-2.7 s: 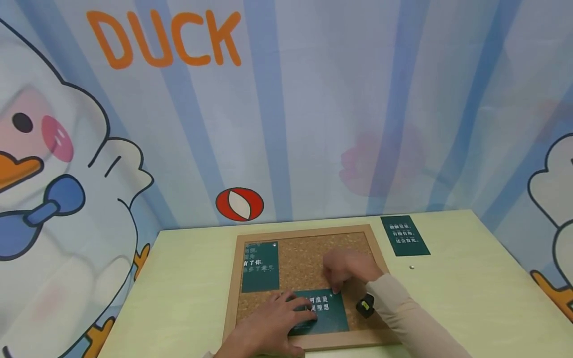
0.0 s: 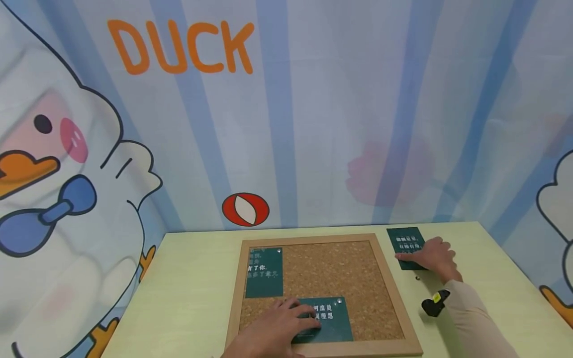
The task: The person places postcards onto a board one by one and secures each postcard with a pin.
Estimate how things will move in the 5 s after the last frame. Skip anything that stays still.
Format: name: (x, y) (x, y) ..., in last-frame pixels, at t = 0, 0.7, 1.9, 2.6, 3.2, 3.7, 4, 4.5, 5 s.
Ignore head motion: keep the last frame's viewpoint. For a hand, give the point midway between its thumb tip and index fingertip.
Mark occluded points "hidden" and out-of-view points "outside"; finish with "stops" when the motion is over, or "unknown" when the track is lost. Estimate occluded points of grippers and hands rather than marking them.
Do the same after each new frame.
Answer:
dark green postcard with three lines of white text: (408, 248) (407, 242) (366, 256) (358, 265) stops
left hand: (317, 331) (316, 331) (316, 331) (317, 331) (318, 331) (318, 331) (320, 329) (335, 277) (333, 242)
right hand: (406, 246) (400, 234) (365, 248) (356, 258) stops

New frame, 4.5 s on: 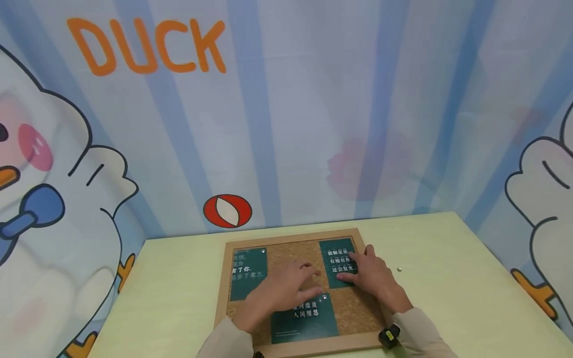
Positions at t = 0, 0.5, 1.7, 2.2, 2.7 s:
left hand: (320, 274) (317, 239) (311, 237) stops
right hand: (340, 258) (339, 257) (371, 252) (388, 262) (389, 258)

